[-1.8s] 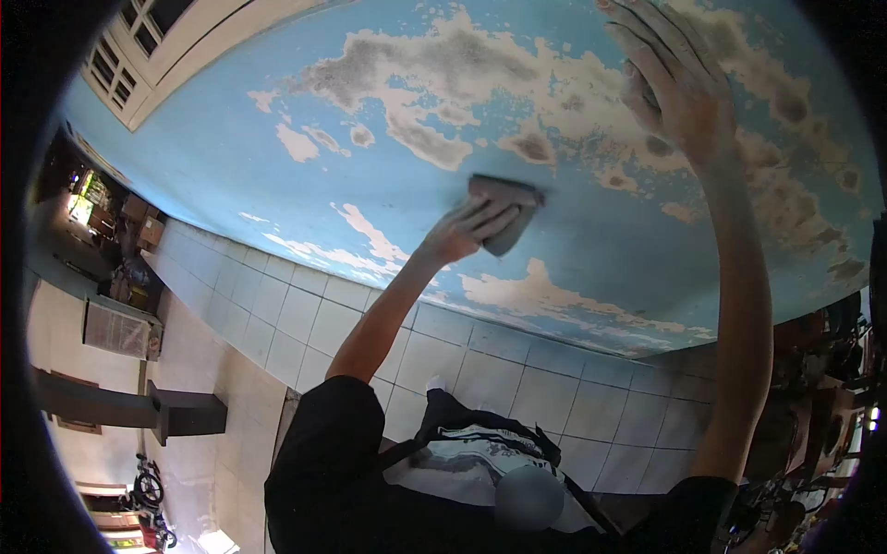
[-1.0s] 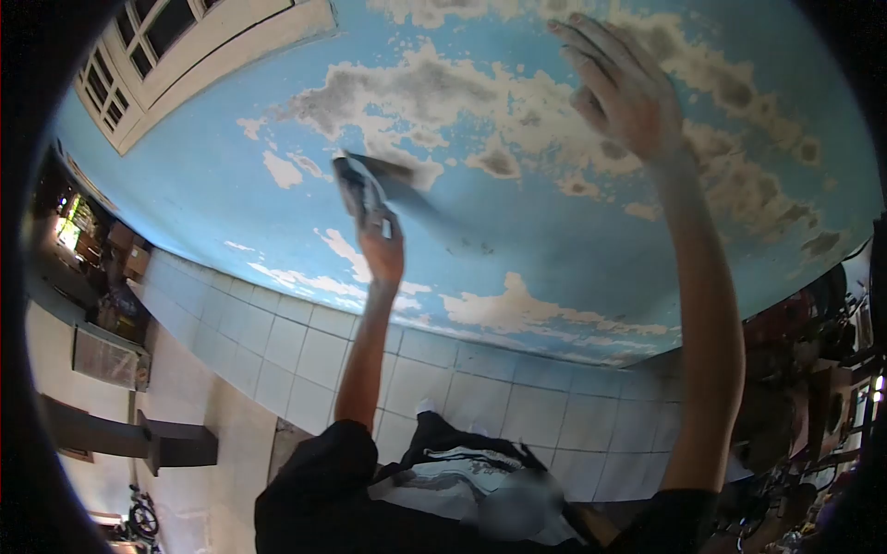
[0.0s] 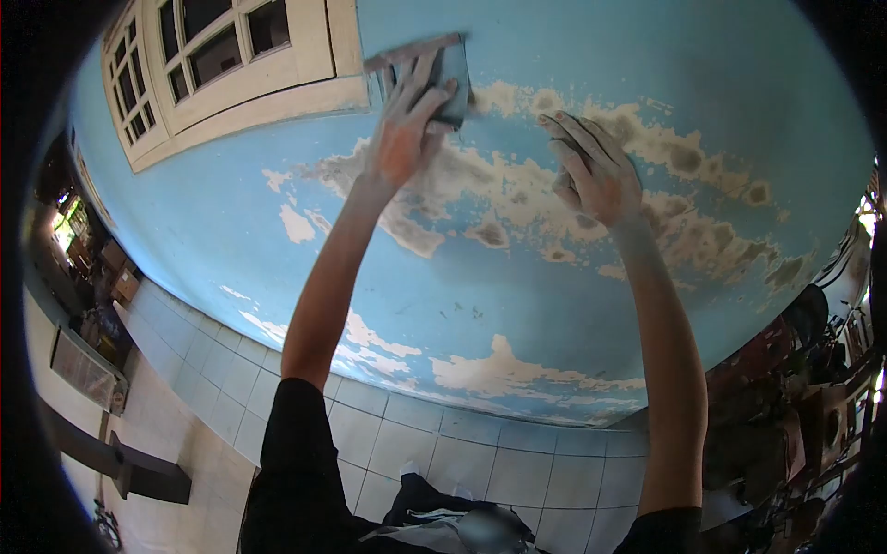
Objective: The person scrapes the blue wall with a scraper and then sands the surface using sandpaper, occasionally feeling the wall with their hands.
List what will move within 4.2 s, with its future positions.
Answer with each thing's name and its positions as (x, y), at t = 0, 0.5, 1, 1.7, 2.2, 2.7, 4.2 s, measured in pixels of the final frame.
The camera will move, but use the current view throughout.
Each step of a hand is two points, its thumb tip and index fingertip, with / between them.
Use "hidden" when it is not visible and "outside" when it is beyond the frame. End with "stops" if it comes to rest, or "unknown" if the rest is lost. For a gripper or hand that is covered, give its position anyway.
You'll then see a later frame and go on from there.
folded gray sandpaper sheet: (423, 80) (429, 227) (416, 281) (421, 258) (362, 252) (362, 247) (286, 247)
left hand: (441, 120)/(449, 90) (432, 258)/(446, 219) (411, 309)/(423, 282) (278, 230)/(271, 208) (274, 202)/(274, 176) (265, 208)/(269, 182) (252, 215)/(254, 195)
right hand: (569, 163)/(558, 143) (571, 162)/(560, 140) (452, 277)/(447, 241) (442, 266)/(445, 256) (367, 269)/(361, 263) (349, 270)/(359, 255) (280, 256)/(284, 240)

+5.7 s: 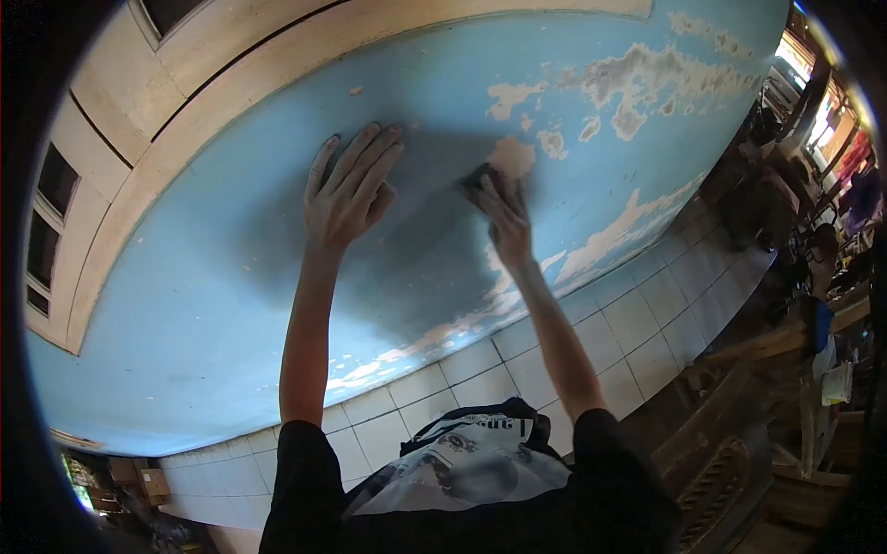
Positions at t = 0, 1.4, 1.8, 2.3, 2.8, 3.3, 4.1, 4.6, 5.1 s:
folded gray sandpaper sheet: (491, 190) (528, 173) (509, 167) (522, 163) (529, 159) (525, 161) (521, 161) (521, 162) (536, 151)
left hand: (370, 175)/(396, 145) (362, 174)/(379, 159) stops
right hand: (493, 207)/(475, 192) (509, 194)/(498, 186) (494, 189)/(490, 183) (517, 187)/(498, 177) (509, 176)/(499, 167) (506, 178)/(502, 172) (500, 181)/(493, 175) (498, 186)/(490, 175) (511, 163)/(508, 153)

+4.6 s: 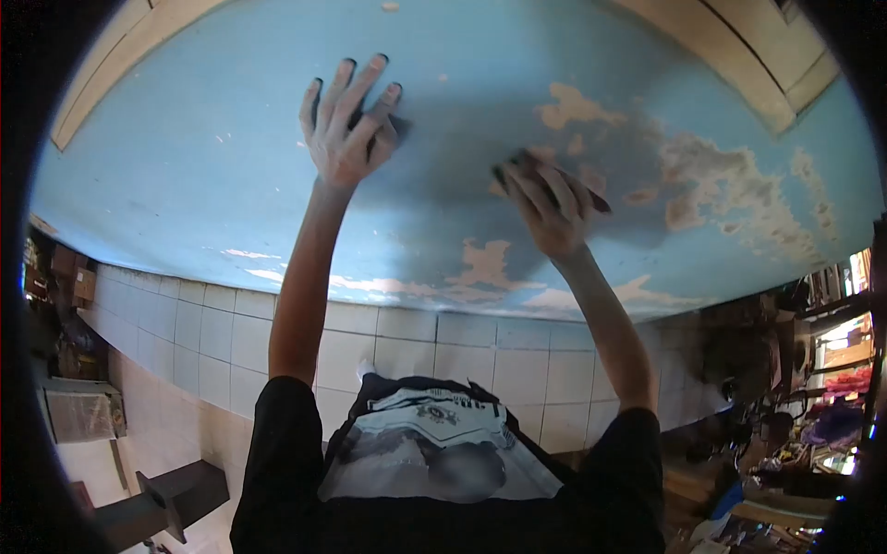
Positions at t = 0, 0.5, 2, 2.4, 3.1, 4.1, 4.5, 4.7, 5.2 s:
folded gray sandpaper sheet: (549, 183) (572, 182) (554, 179) (577, 175) (548, 175) (525, 163) (532, 197) (519, 196) (505, 191)
right hand: (510, 192)/(509, 175) (539, 177)/(542, 165) (526, 189)/(523, 167) (556, 195)/(552, 166) (542, 175)/(516, 163) (526, 179)/(502, 170) (530, 200)/(507, 187) (517, 209)/(501, 193) (511, 211)/(485, 199)

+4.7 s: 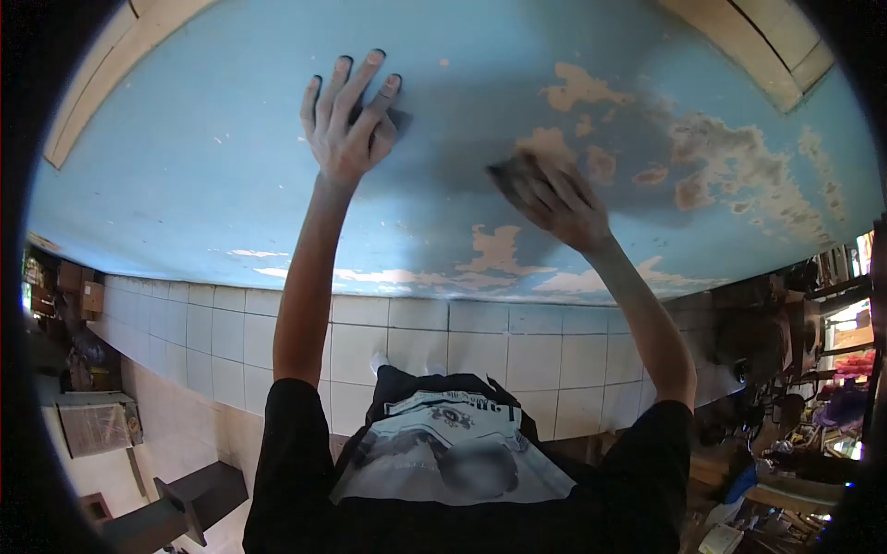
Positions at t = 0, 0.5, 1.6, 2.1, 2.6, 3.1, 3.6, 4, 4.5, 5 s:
folded gray sandpaper sheet: (527, 180) (512, 176) (505, 187) (544, 198) (542, 197) (506, 195) (541, 190) (521, 199) (514, 195) (535, 197)
left hand: (371, 104)/(399, 80) (376, 106)/(401, 82) (401, 127)/(427, 95) (397, 129)/(430, 98) (400, 132)/(433, 104) stops
right hand: (525, 193)/(509, 178) (520, 196)/(492, 184) (512, 206)/(489, 190) (541, 203)/(519, 191) (533, 210)/(520, 190) (502, 211)/(481, 194) (532, 206)/(516, 187) (527, 217)/(499, 196) (516, 219)/(498, 194) (532, 215)/(520, 188)

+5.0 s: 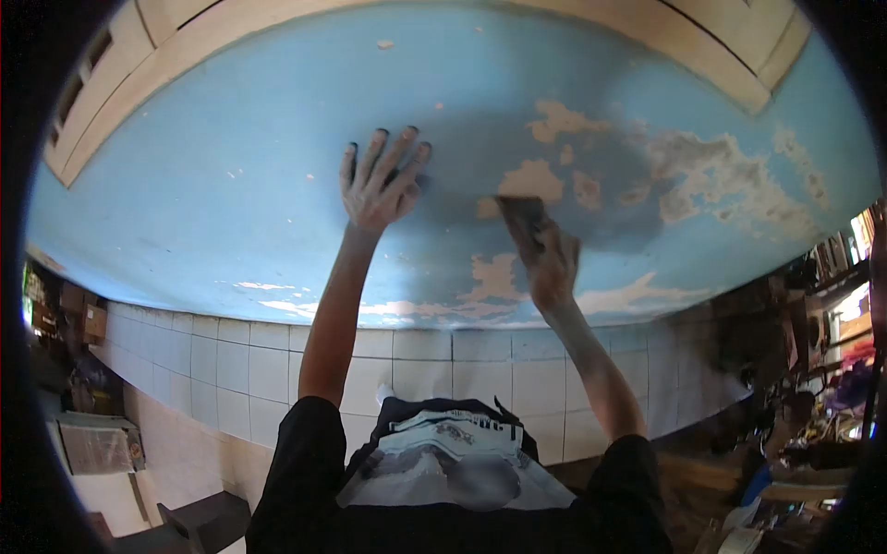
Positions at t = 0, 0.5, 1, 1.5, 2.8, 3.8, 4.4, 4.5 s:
folded gray sandpaper sheet: (527, 224) (524, 219) (537, 215) (534, 212) (546, 208) (544, 193) (534, 197) (548, 194)
left hand: (399, 171)/(425, 146) (395, 168)/(422, 143) (399, 169)/(426, 145) (399, 171)/(427, 146) (413, 184)/(431, 154) (423, 171)/(436, 139) stops
right hand: (526, 241)/(513, 216) (510, 241)/(513, 226) (534, 240)/(531, 220) (533, 232)/(527, 206) (512, 217)/(507, 197) (517, 204)/(511, 178) (512, 210)/(504, 187) (521, 204)/(518, 180)

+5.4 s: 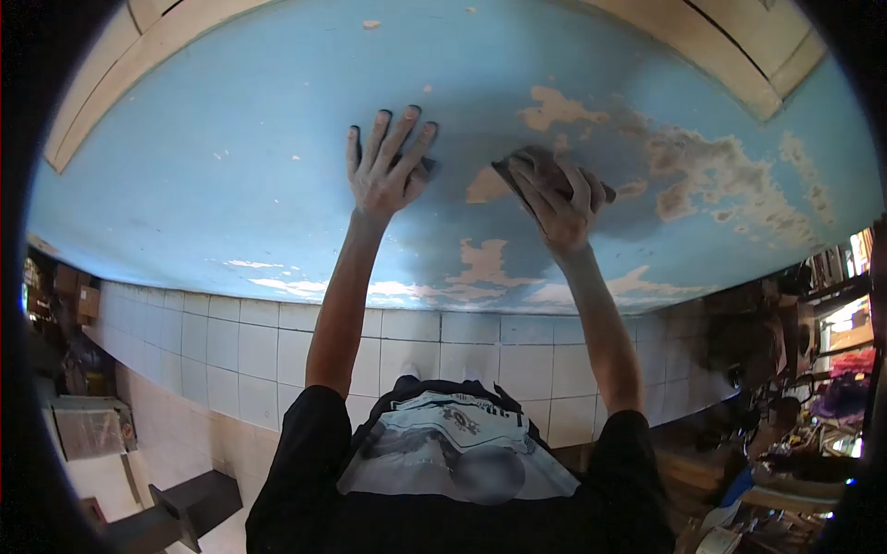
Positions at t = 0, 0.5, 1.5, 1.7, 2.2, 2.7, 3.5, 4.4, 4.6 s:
folded gray sandpaper sheet: (547, 179) (552, 181) (540, 192) (540, 196) (527, 209) (537, 215) (526, 212) (543, 221) (521, 223)
left hand: (407, 153)/(430, 122) (413, 155)/(431, 129) (410, 157)/(434, 130) (408, 158)/(433, 132) (409, 157)/(434, 131) (406, 156)/(433, 131) (406, 158)/(432, 131) (418, 158)/(428, 124) (433, 158)/(442, 122)
right hand: (515, 183)/(514, 170) (517, 178)/(517, 167) (506, 200)/(513, 188) (494, 209)/(499, 193) (491, 216)/(484, 193) (511, 217)/(503, 195) (503, 218)/(491, 199) (524, 218)/(524, 195) (508, 227)/(506, 207)

